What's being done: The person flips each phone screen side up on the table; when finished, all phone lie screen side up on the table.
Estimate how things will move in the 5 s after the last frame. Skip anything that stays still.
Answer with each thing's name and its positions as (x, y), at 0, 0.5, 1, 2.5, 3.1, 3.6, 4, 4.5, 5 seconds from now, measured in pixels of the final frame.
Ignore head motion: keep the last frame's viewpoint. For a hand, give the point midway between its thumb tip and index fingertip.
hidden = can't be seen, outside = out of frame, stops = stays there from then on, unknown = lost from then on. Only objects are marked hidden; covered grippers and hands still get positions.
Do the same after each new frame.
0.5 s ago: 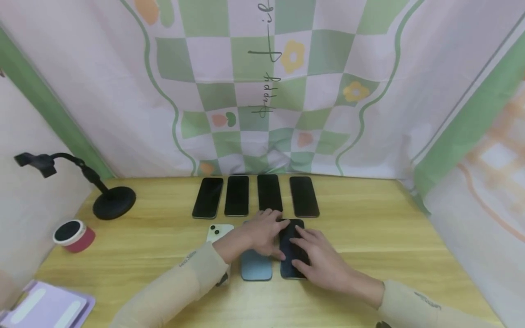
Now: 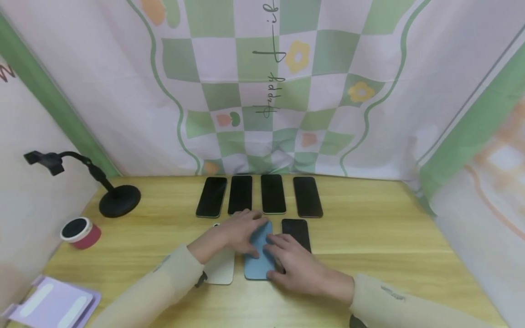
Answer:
left hand: (277, 237) (271, 237) (268, 225) (262, 221) (273, 220) (285, 223) (287, 221) (271, 239) (267, 243)
right hand: (277, 259) (271, 266) (270, 266) (276, 247) (280, 246) (281, 247) (284, 250) (284, 246) (275, 253)

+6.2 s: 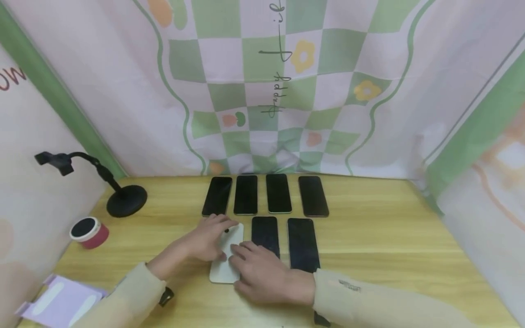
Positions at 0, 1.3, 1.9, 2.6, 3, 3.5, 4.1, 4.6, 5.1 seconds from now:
cream white phone: (226, 252) (226, 252) (224, 251) (214, 248) (224, 247) stops
left hand: (243, 238) (233, 227) (231, 231) (228, 219) (249, 223) (254, 228) (248, 224) (238, 245) (239, 247)
right hand: (244, 270) (237, 271) (236, 269) (250, 243) (253, 247) (251, 252) (249, 254) (245, 246) (246, 254)

